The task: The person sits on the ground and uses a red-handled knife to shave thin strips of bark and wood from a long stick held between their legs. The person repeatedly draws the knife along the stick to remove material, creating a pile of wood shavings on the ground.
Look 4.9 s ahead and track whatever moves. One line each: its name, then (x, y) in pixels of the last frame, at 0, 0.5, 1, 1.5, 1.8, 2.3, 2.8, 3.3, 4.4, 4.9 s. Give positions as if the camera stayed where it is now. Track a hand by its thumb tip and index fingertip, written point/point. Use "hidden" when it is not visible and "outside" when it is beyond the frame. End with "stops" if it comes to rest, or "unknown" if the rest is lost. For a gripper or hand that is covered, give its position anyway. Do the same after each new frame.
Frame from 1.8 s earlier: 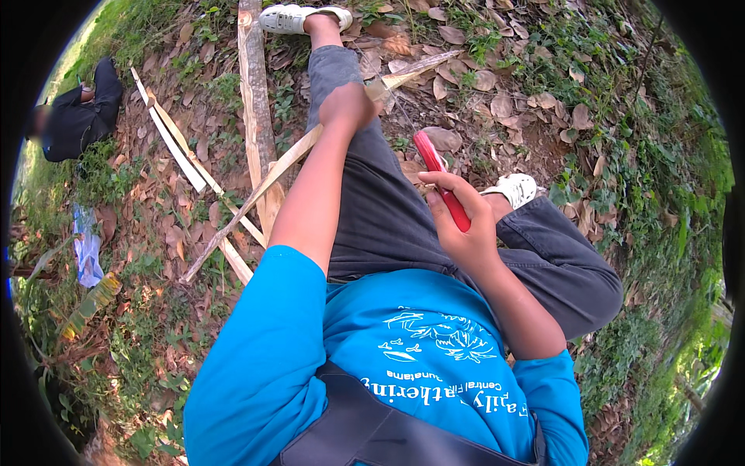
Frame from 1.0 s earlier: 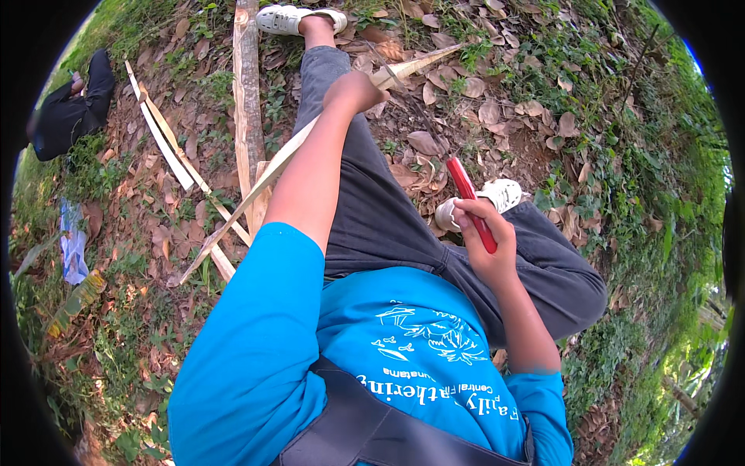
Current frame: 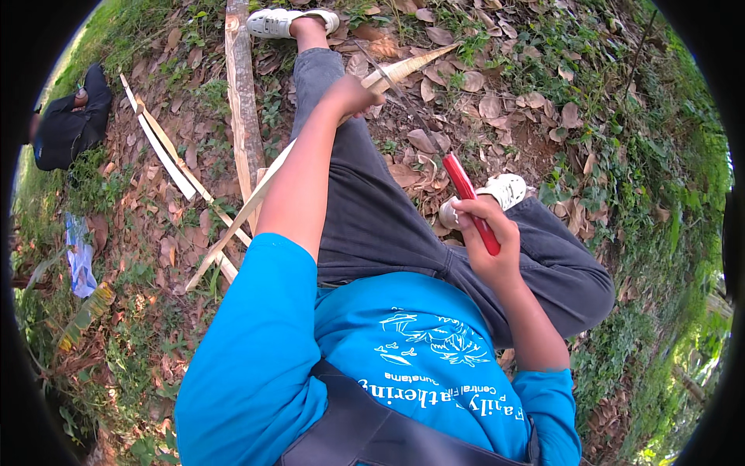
red-handled knife with long blade: (448, 158) (420, 117) (417, 124) (421, 129) (455, 165) (409, 120) (406, 113) (404, 121) (394, 100) (420, 130)
long pointed wooden stick: (292, 149) (294, 156) (314, 148) (291, 161) (298, 161) (292, 163) (301, 149) (290, 158) (299, 159) (303, 155)
left hand: (382, 100)/(363, 105) (370, 105)/(359, 103) (374, 109)/(362, 107) (371, 107)/(358, 107) (376, 109)/(358, 104) (374, 112)/(360, 110) (376, 107)/(359, 105) (375, 110)/(362, 106) (366, 101)/(356, 97) (376, 103)/(359, 99)
right hand: (460, 216)/(453, 201) (435, 168)/(427, 152) (436, 179)/(428, 161) (443, 183)/(434, 166) (476, 220)/(467, 204) (430, 173)/(421, 160) (427, 168)/(418, 154) (418, 175)/(410, 160) (412, 150)/(404, 137) (441, 183)/(434, 162)

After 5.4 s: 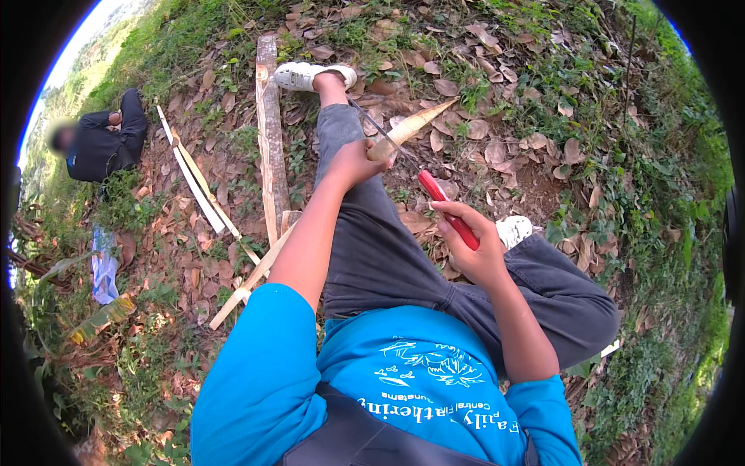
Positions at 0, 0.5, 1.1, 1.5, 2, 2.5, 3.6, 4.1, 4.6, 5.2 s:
red-handled knife with long blade: (423, 176) (426, 166) (411, 159) (398, 163) (438, 209) (423, 178) (428, 181) (433, 190) (413, 173) (395, 158)
right hand: (441, 225)/(433, 207) (450, 212)/(443, 194) (430, 203)/(424, 191) (416, 210)/(408, 199) (454, 257)/(446, 248) (439, 227)/(433, 215) (447, 231)/(441, 219) (451, 241)/(446, 230) (434, 220)/(428, 211) (411, 200)/(405, 194)

